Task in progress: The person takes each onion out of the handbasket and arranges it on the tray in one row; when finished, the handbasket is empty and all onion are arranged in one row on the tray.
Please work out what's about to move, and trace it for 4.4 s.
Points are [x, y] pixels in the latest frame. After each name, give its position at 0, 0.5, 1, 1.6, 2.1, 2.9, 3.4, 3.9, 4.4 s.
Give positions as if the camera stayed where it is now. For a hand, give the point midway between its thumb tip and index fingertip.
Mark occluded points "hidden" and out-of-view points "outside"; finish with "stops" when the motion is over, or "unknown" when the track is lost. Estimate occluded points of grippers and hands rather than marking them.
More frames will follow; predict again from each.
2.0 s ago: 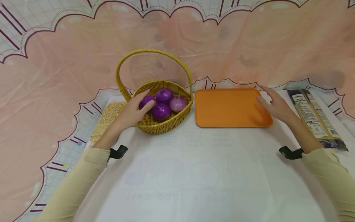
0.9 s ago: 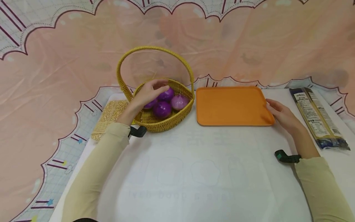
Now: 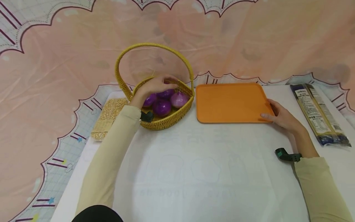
pale purple onion: [179, 99] [179, 99] [179, 99] [180, 99] [180, 99] [176, 79] [179, 89] [186, 91] [200, 94]
left hand: [174, 85] [178, 90] [180, 91] [180, 97] [181, 100] [178, 76] [182, 86] [189, 88] [202, 91]

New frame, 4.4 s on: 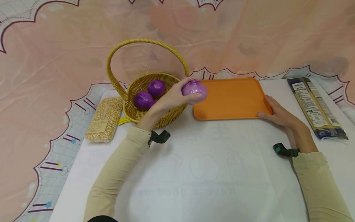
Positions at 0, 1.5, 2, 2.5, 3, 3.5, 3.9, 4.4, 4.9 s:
pale purple onion: [195, 92] [209, 87] [206, 86] [204, 84] [201, 84] stops
left hand: [197, 88] [209, 82] [206, 81] [202, 78] [200, 79] [200, 78] [200, 78] [198, 77] [221, 83]

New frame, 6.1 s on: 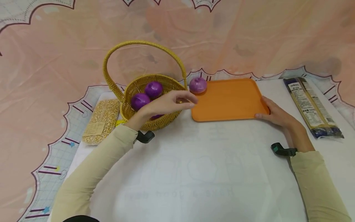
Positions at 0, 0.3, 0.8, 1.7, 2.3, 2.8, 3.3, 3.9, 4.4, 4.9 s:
dark purple onion: [154, 90] [154, 90] [154, 90] [157, 90] [158, 93] [159, 93] [158, 93] [156, 91] [154, 87] [154, 81]
left hand: [191, 103] [179, 96] [162, 76] [155, 81] [158, 83] [160, 87] [160, 90] [159, 86] [157, 82] [156, 74]

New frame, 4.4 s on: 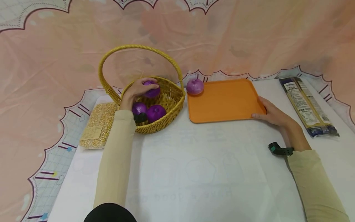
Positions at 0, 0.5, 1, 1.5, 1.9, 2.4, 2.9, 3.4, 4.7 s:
dark purple onion: [151, 89] [151, 83] [153, 79] [154, 84] [156, 90] [162, 101] [184, 102] [201, 97] [217, 83]
left hand: [154, 84] [153, 76] [156, 72] [158, 79] [159, 87] [165, 98] [187, 99] [202, 90] [217, 80]

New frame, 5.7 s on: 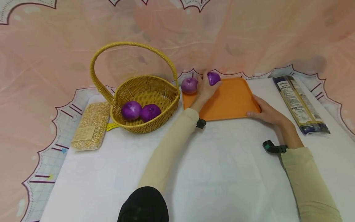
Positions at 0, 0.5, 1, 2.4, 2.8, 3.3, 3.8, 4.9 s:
left hand: [211, 76] [211, 77] [211, 78] [210, 78] [219, 82] [199, 120] [172, 124] [133, 103]

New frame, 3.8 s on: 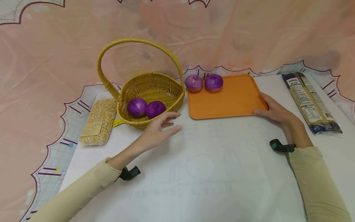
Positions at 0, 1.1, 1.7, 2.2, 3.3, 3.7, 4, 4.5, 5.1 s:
dark purple onion: [137, 107] [137, 107] [138, 107] [138, 107] [141, 105] [137, 100] [137, 96] [152, 101] [187, 111]
left hand: [177, 121] [138, 100] [139, 101] [140, 102] [144, 103] [141, 98] [141, 94] [156, 98] [190, 112]

